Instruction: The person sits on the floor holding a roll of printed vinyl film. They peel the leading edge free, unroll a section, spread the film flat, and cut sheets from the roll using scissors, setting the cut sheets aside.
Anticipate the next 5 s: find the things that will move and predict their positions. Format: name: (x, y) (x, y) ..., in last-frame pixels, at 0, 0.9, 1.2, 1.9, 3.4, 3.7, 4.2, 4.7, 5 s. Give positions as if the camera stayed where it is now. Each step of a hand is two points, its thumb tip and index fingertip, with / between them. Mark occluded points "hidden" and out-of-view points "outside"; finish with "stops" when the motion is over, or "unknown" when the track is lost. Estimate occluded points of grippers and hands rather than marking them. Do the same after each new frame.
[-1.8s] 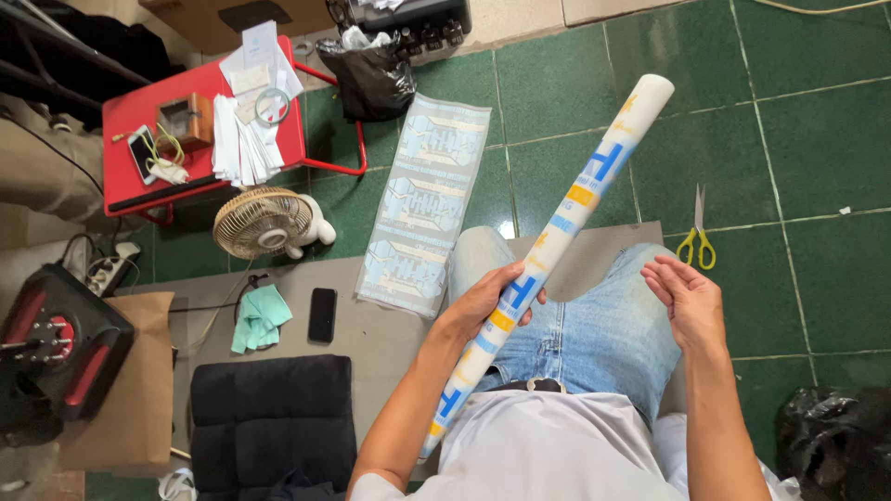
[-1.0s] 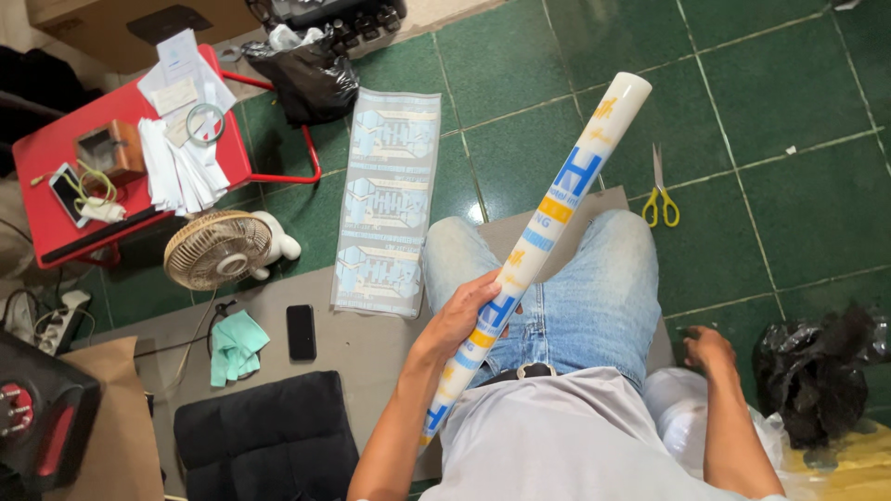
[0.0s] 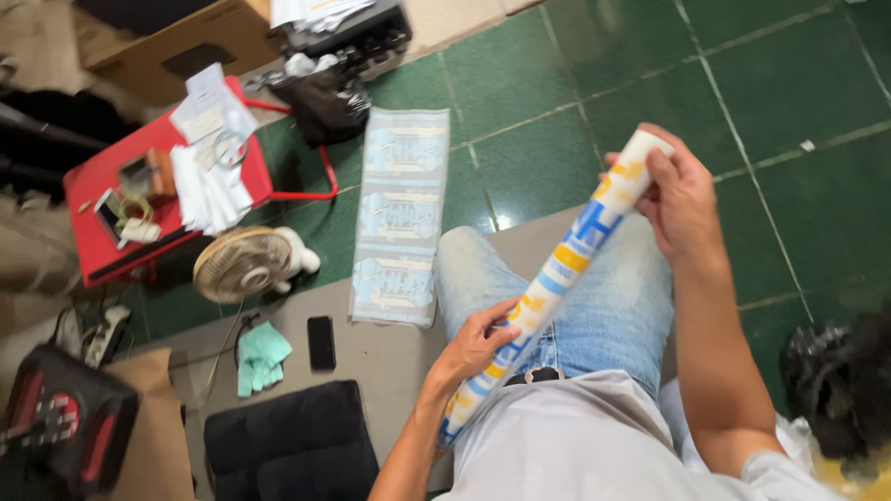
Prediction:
white vinyl film roll with blue and yellow print: (551, 285) (512, 328) (513, 329) (524, 340) (520, 339) (520, 336) stops
left hand: (519, 329)/(523, 299) (544, 236)/(569, 245) (543, 238)/(558, 250) (557, 253)/(565, 267) stops
right hand: (656, 151)/(641, 133) (565, 202)/(571, 183) (571, 213)/(568, 195) (580, 226)/(583, 207) (580, 222)/(583, 204) stops

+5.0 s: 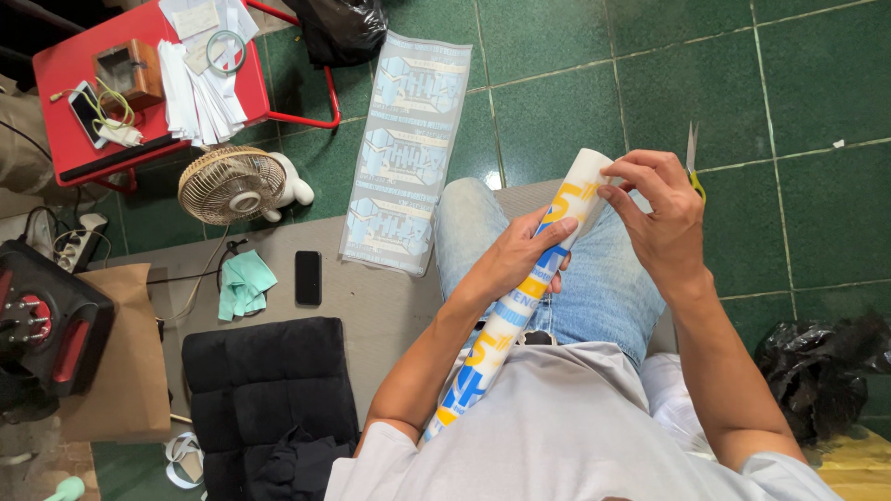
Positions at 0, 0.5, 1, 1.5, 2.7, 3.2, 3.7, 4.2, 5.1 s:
left hand: (571, 220)/(577, 230) (571, 221)/(576, 233) (571, 223)/(578, 234) (563, 219)/(575, 232) (572, 228)/(576, 240) (570, 224)/(578, 238) (563, 218)/(573, 234) (561, 214)/(573, 231) (544, 211)/(557, 229)
right hand: (601, 188)/(607, 170) (598, 192)/(605, 174) (599, 193)/(608, 178) (596, 190)/(613, 168) (614, 186)/(619, 178) (612, 188)/(620, 182) (604, 196)/(614, 194) (601, 201)/(611, 199) (638, 173)/(628, 172)

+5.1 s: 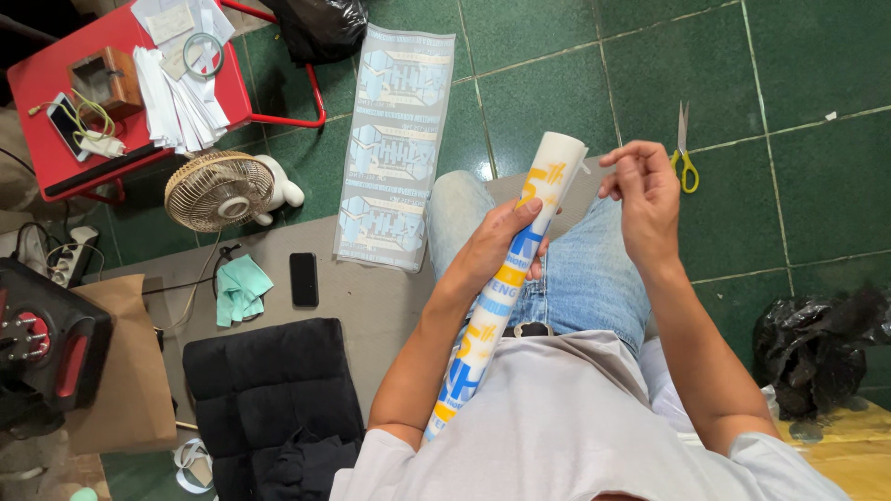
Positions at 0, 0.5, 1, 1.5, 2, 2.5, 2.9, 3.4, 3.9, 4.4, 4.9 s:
white vinyl film roll with blue and yellow print: (504, 285) (506, 285) (503, 284) (502, 283) (493, 281) (482, 284) (487, 281) (458, 273) (321, 156) (236, 80) (411, 97)
left hand: (534, 200)/(549, 218) (541, 203)/(560, 206) (526, 196)/(555, 208) (525, 196)/(557, 208) (510, 190)/(553, 183) (497, 192)/(537, 184) (505, 188)/(545, 182) (483, 176)/(518, 171) outside/(316, 25) outside outside
right hand: (627, 157)/(618, 156) (592, 171)/(578, 177) (591, 173)/(591, 171) (596, 155)/(596, 148) (625, 132)/(628, 118) (618, 158)/(612, 162) (647, 192)/(647, 179) (672, 253)/(672, 251) (693, 276)/(692, 280) (710, 273)/(711, 286) (628, 179)/(604, 156)

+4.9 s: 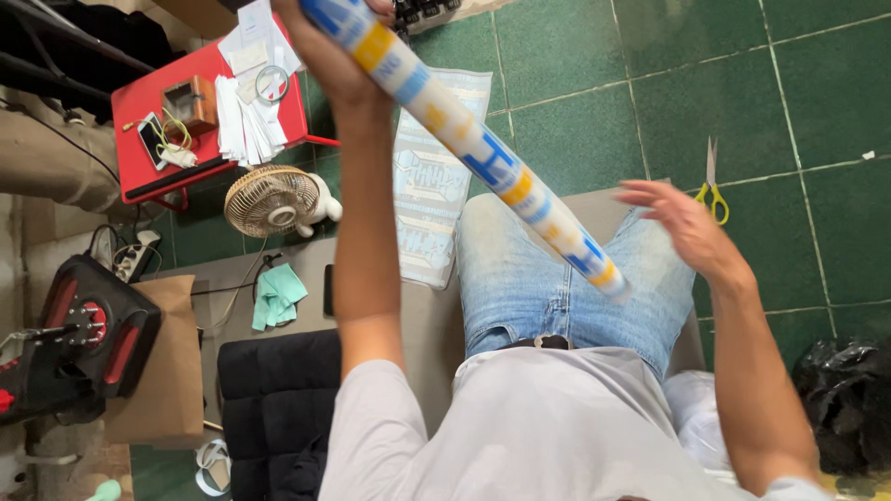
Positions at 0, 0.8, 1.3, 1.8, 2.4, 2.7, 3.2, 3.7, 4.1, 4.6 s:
white vinyl film roll with blue and yellow print: (448, 120) (548, 144) (525, 141) (506, 142) (514, 152) (513, 152) (515, 152) (535, 169) (542, 171) (542, 172)
left hand: outside (534, 150)/(534, 135) (487, 105)/(494, 95) (467, 95)/(478, 80) (487, 97)/(500, 97) (487, 95)/(502, 97) (498, 99)/(510, 97) (539, 133)/(541, 124) (548, 136)/(550, 127) (546, 136)/(550, 130)
right hand: (653, 204)/(630, 183) (573, 216)/(572, 166) (590, 218)/(571, 188) (572, 247)/(550, 216) (564, 270)/(543, 248) (568, 293)/(551, 278) (564, 301)/(554, 284) (551, 313)/(539, 297) stops

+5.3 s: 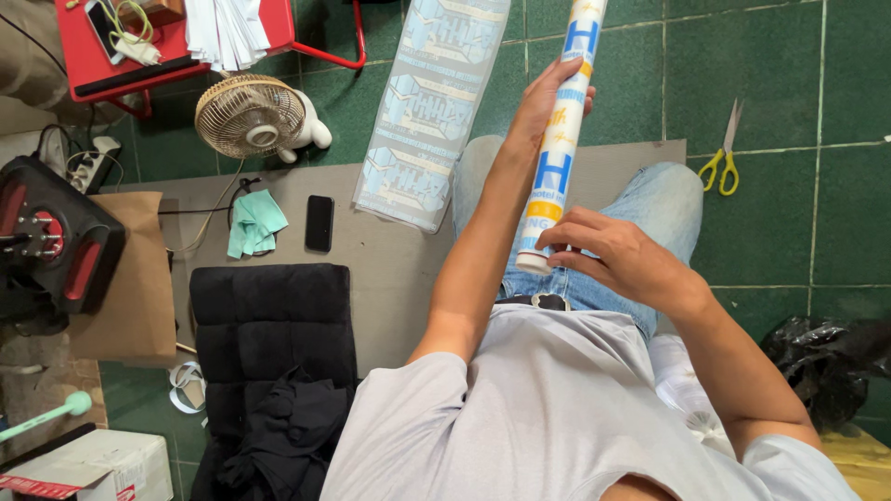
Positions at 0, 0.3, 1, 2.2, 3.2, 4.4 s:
white vinyl film roll with blue and yellow print: (568, 104) (569, 106) (567, 105) (567, 102) (571, 106) (561, 85)
left hand: (576, 59)/(583, 50) (578, 61)/(584, 52) (576, 60)/(581, 51) (574, 57)/(588, 67) (579, 63)/(587, 59) (560, 25)/(575, 38)
right hand: (553, 261)/(542, 243) (553, 264)/(544, 246) (555, 263)/(547, 246) (555, 261)/(538, 239) (554, 267)/(546, 250) (563, 242)/(561, 226)

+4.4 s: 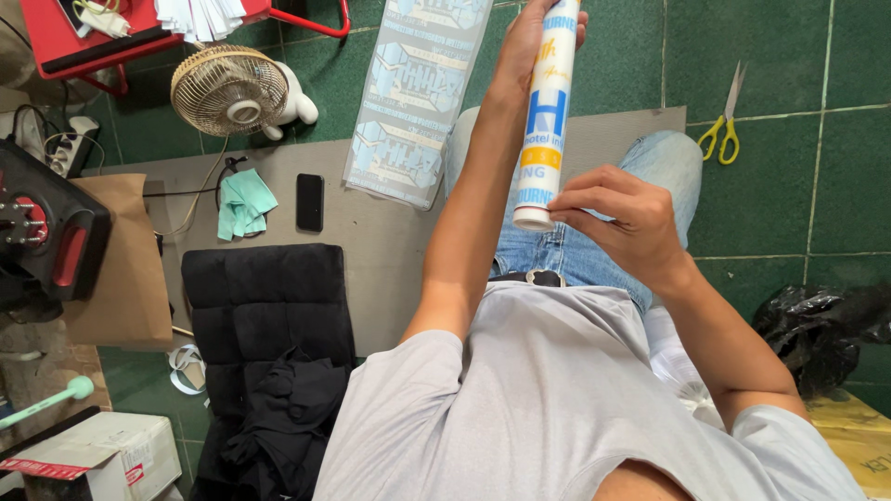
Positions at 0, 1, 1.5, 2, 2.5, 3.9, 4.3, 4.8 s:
white vinyl film roll with blue and yellow print: (555, 49) (560, 55) (560, 57) (564, 63) (563, 62) (576, 80) (580, 85) (554, 75)
left hand: outside outside/(584, 5) outside/(582, 4) outside/(585, 8) (572, 1)/(586, 14) (593, 29)/(601, 27) (597, 37)/(604, 30) (559, 38)/(581, 51)
right hand: (558, 215)/(556, 199) (550, 223)/(542, 204) (551, 224)/(549, 204) (551, 226)/(546, 210) (554, 226)/(549, 213) (554, 234)/(549, 218) (549, 241)/(549, 228) (528, 250)/(529, 214)

